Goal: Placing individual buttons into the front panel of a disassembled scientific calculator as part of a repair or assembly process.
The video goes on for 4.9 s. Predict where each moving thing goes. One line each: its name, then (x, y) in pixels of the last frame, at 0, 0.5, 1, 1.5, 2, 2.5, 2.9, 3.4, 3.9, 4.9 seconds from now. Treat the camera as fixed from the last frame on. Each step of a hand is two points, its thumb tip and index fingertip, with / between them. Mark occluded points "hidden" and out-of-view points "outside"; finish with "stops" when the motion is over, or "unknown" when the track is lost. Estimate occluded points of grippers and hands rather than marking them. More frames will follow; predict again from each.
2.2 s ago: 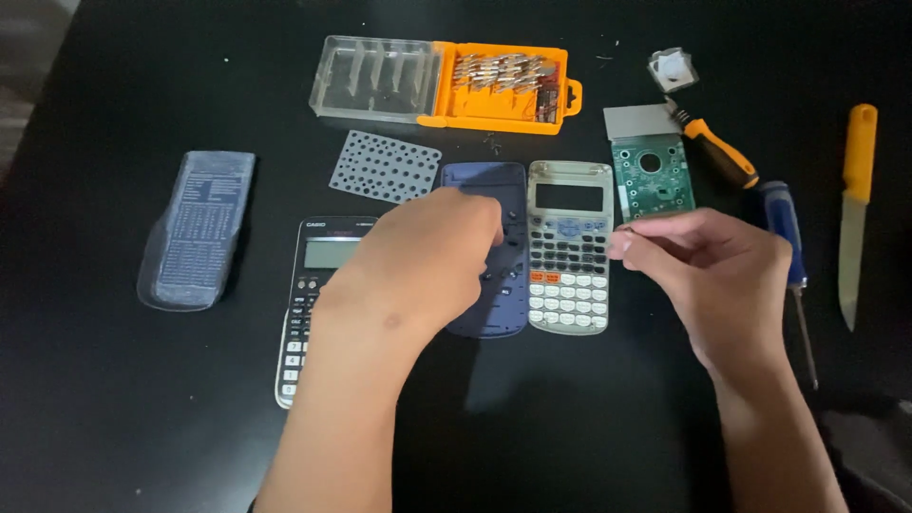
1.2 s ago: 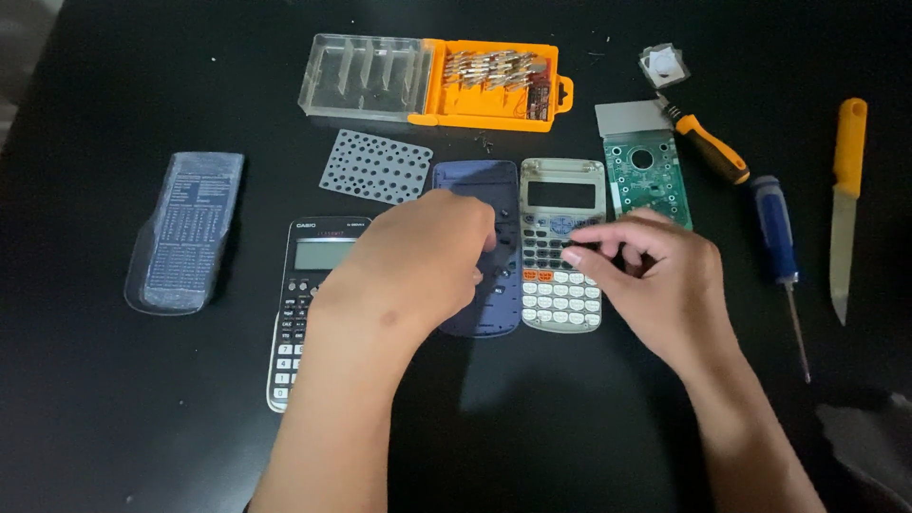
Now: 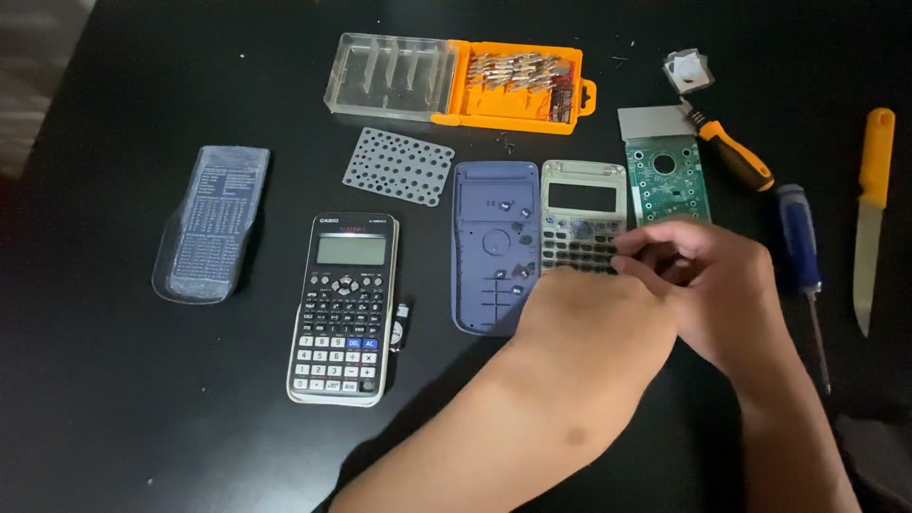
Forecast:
left hand: (627, 333)/(638, 298) (601, 339)/(615, 330) (579, 341)/(602, 340) (567, 287)/(540, 291) (525, 276)/(521, 278) (537, 251)/(572, 246) (545, 250)/(580, 247) (556, 259)/(569, 257) (545, 254)/(561, 258) (548, 257)/(567, 261)
right hand: (620, 272)/(619, 245) (611, 288)/(608, 247) (611, 294)/(609, 240) (616, 270)/(609, 243) stops

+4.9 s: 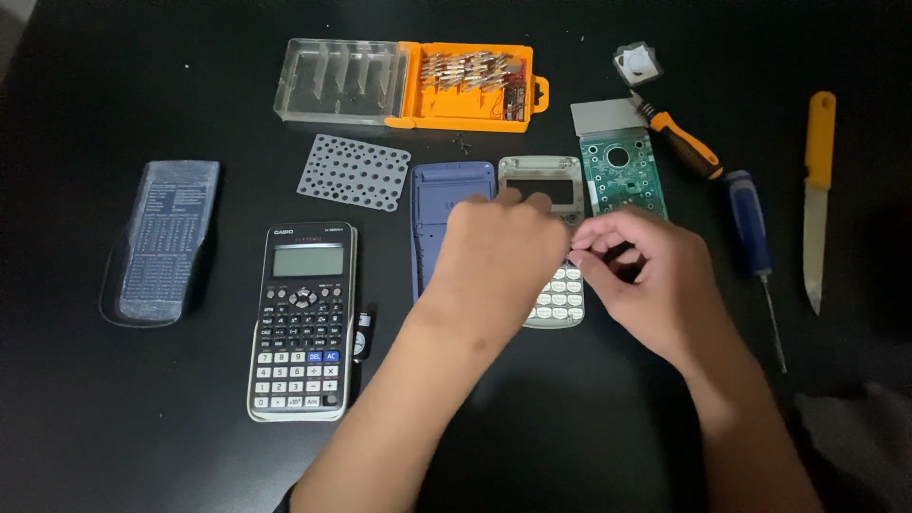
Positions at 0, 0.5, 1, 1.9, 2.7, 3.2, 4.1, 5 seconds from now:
left hand: (513, 253)/(532, 256) (515, 240)/(533, 245) (503, 231)/(498, 238) (500, 225)/(495, 229) (472, 265)/(473, 259) (468, 258)/(456, 254) (549, 256)/(558, 239) (563, 247)/(576, 221)
right hand: (578, 260)/(573, 243) (577, 256)/(572, 239) (563, 254)/(567, 235) (561, 254)/(566, 235) (567, 246)/(573, 232) (573, 241)/(577, 231) (558, 274)/(553, 247) (567, 265)/(568, 244)

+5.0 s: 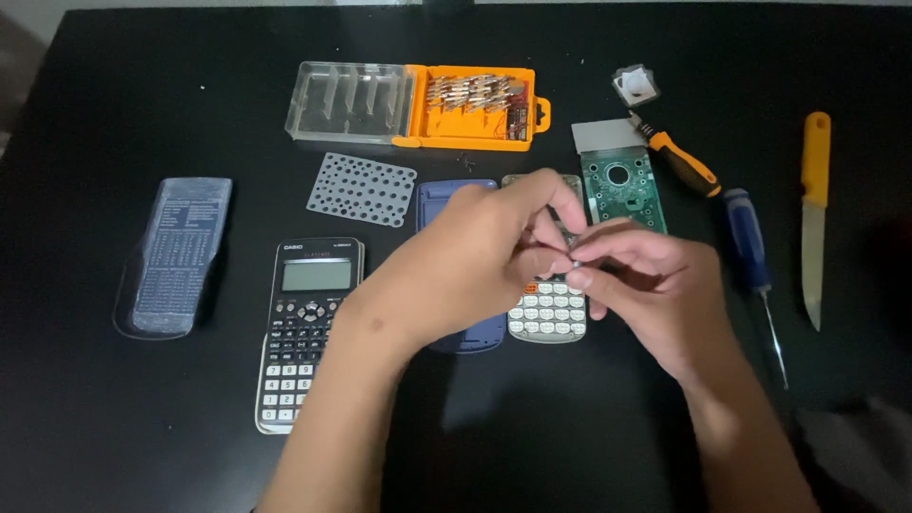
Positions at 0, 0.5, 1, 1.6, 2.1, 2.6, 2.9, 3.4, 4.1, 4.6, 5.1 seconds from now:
small black calculator button: (574, 264) (613, 237) (605, 233) (560, 259) (562, 257) (557, 256) hidden hidden hidden (564, 251) (569, 249)
left hand: (565, 264)/(577, 239) (487, 280)/(502, 260) (484, 307)/(503, 287) (478, 278)/(491, 274) (487, 280)/(496, 276) (486, 280)/(495, 273) (489, 280)/(496, 272) (486, 280)/(495, 271) (490, 279)/(494, 272) (486, 276)/(493, 274) (470, 269)/(483, 275)
right hand: (569, 280)/(570, 259) (611, 249)/(605, 230) (607, 246)/(599, 222) (564, 277)/(558, 253) (567, 272)/(560, 249) (561, 271)/(556, 252) (561, 277)/(550, 256) (552, 281)/(551, 262) (557, 274)/(551, 272) (576, 258)/(569, 252) (578, 253)/(581, 243)

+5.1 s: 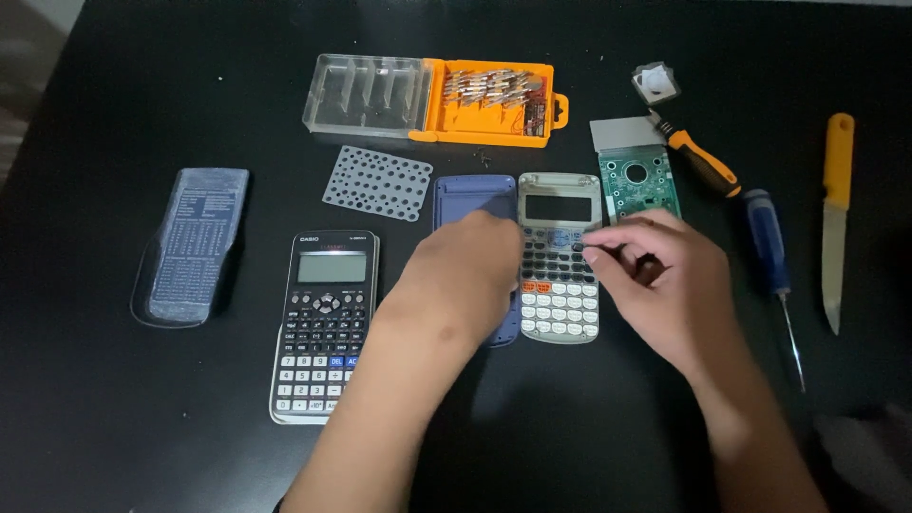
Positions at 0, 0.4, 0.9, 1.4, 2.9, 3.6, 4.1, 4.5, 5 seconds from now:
small black calculator button: (581, 247) hidden hidden hidden (613, 257) (618, 254) (597, 249) (587, 251) hidden
left hand: (482, 264)/(494, 271) (483, 265)/(494, 277) (480, 268)/(494, 277) (481, 264)/(495, 277) (607, 251)/(601, 270) (608, 249)/(618, 261) (580, 244)/(553, 274) (570, 245)/(568, 259) (546, 256)/(552, 259)
right hand: (590, 251)/(593, 241) (579, 250)/(583, 242) (583, 239)/(581, 238) (582, 227)/(583, 241) (623, 262)/(645, 250) (627, 265)/(629, 244) (599, 266)/(600, 245) (595, 257)/(597, 243) (624, 233)/(624, 221)

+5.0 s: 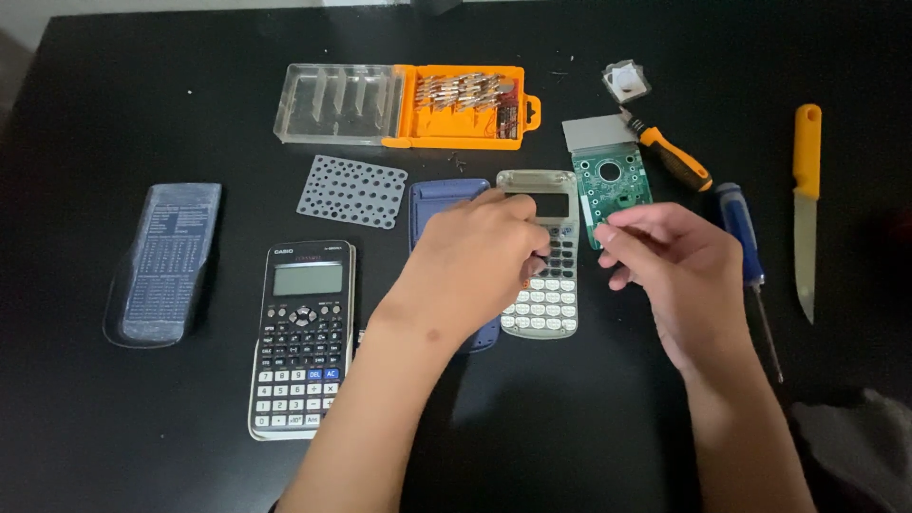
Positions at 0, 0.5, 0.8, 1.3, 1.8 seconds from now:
left hand: (525, 260)/(531, 262) (523, 264)/(530, 264) (511, 278)/(526, 269) (508, 241)/(517, 254) (486, 290)/(485, 278)

